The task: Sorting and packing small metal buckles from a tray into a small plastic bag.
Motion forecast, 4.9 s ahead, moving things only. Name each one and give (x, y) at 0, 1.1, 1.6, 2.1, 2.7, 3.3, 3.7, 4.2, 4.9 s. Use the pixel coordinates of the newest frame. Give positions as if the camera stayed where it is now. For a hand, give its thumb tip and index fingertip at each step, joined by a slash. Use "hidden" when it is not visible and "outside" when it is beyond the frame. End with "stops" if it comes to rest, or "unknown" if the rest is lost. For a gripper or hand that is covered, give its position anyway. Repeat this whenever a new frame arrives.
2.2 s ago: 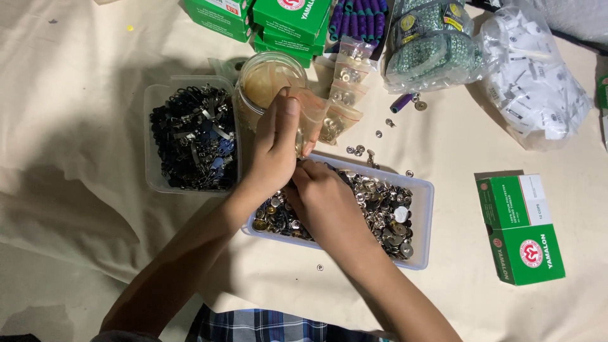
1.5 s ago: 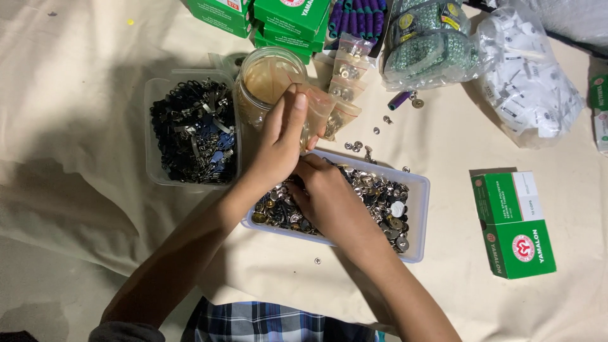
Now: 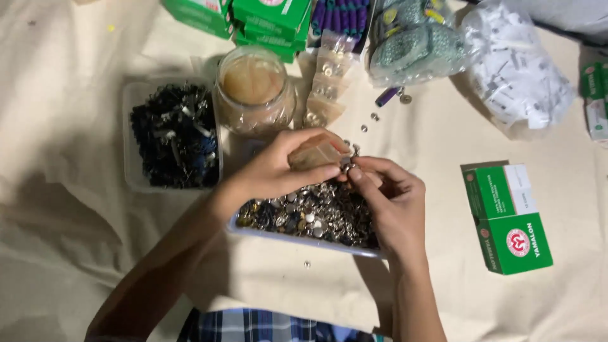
small clear zip bag: (316, 157) (317, 138) (321, 141) (326, 160) (323, 141) (314, 128) (320, 131) (316, 153) (315, 151)
left hand: (338, 174)/(351, 153) (321, 137)/(339, 137) (315, 136)/(340, 133) (339, 182)/(348, 146) (321, 143)/(342, 128) (313, 128)/(330, 128) (321, 136)/(336, 132) (339, 174)/(346, 144) (335, 176)/(344, 149)
right hand: (347, 171)/(353, 157) (365, 173)/(360, 171) (334, 176)/(331, 167) (382, 164)/(378, 158) (334, 189)/(328, 172) (323, 188)/(320, 177) (326, 190)/(323, 179) (347, 181)/(346, 173) (344, 177)/(343, 168)

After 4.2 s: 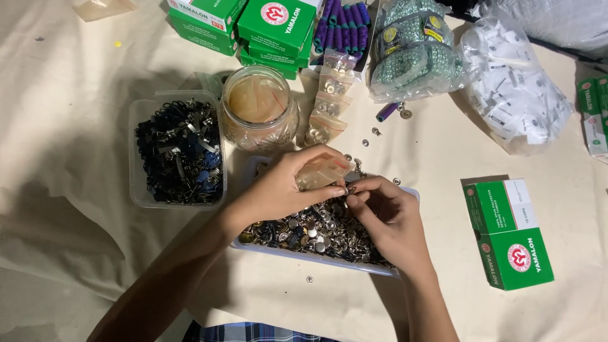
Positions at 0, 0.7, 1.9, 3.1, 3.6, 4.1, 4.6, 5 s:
small clear zip bag: (321, 174) (320, 172) (298, 150) (297, 145) (304, 150) (295, 147) (304, 147) (327, 183)
left hand: (344, 195)/(351, 165) (340, 196)/(349, 170) (268, 140)/(321, 134) (275, 139)/(308, 125) (306, 150)/(312, 123) (298, 152)/(297, 120) (307, 157)/(304, 121) (345, 209)/(348, 164)
right hand: (351, 200)/(350, 192) (348, 197)/(347, 188) (324, 213)/(327, 202) (316, 202)/(317, 197) (316, 209)/(305, 199) (289, 185)/(282, 174) (303, 189)/(301, 186) (361, 188)/(368, 182)

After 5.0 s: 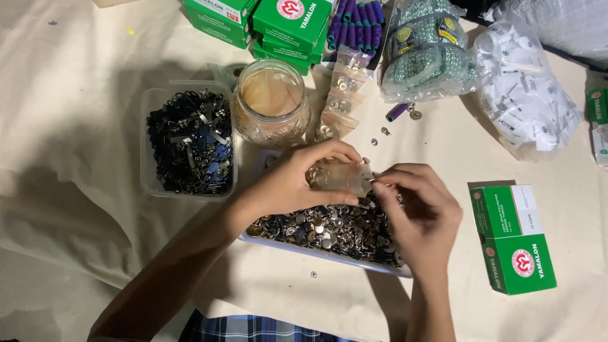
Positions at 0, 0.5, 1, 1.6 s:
small clear zip bag: (340, 178) (343, 168) (340, 160) (322, 137)
left hand: (357, 205)/(362, 160) (353, 177)/(363, 153) (340, 159)/(338, 160) (304, 132)/(326, 128)
right hand: (374, 185)/(381, 179) (403, 183)/(397, 179) (360, 223)/(351, 206) (300, 183)/(308, 182)

